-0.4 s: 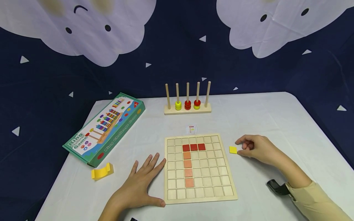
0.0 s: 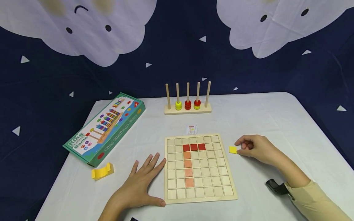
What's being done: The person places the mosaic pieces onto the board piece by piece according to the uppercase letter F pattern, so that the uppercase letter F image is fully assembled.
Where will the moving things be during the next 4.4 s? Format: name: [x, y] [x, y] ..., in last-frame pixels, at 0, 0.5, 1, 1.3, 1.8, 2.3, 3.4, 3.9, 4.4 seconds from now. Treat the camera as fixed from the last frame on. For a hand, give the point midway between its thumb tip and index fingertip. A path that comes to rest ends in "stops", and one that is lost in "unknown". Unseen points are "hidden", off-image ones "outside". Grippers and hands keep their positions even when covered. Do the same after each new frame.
yellow square mosaic tile: [233, 150] [232, 150] [232, 149] [232, 149] [217, 153] [203, 161] [197, 163] stops
right hand: [238, 150] [236, 152] [234, 153] [234, 152] [221, 156] [205, 163] [198, 164] stops

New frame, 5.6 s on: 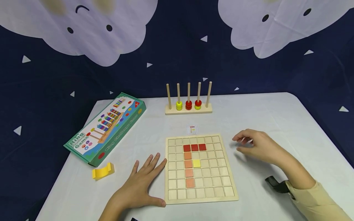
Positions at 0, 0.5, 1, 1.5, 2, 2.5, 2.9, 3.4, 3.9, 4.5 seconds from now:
yellow square mosaic tile: [267, 146] [267, 146] [267, 146] [267, 146] [267, 146] [267, 145] [263, 144] [247, 145] [217, 158] [207, 162]
right hand: [236, 146] [266, 140] [271, 143] [271, 145] [271, 145] [269, 146] [266, 146] [250, 147] [221, 158] [211, 163]

